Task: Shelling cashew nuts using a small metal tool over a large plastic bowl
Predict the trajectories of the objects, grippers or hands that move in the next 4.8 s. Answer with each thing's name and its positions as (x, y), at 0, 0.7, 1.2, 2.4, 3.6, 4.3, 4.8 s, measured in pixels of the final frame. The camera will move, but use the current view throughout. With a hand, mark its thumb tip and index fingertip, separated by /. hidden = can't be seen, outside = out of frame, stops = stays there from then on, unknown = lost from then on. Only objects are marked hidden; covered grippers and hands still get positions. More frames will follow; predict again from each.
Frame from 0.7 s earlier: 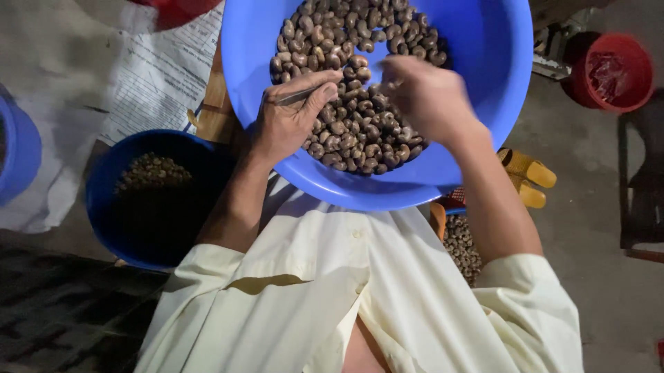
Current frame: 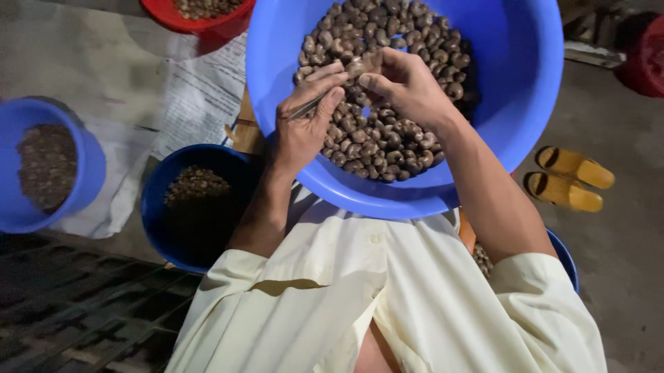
small metal shelling tool: (308, 106) (300, 105) (300, 105) (289, 102) (296, 104) stops
cashew nut: (359, 67) (353, 76) (350, 79) (349, 75) (345, 79) (350, 72) (350, 73)
right hand: (361, 76)/(360, 78) (358, 88)/(339, 66) (349, 94)/(337, 68) (351, 82)/(354, 71) (347, 87)/(343, 75) (346, 90)/(360, 86) (354, 85)/(359, 79)

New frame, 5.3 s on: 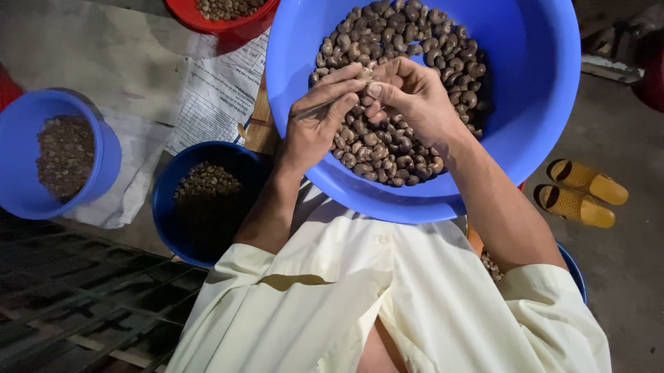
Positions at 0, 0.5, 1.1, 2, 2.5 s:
cashew nut: (366, 78) (362, 80) (428, 69) hidden hidden
right hand: (370, 91)/(372, 85) (366, 93)/(377, 88) (428, 85)/(437, 77) (581, 211)/(582, 211) (400, 89)/(403, 67)

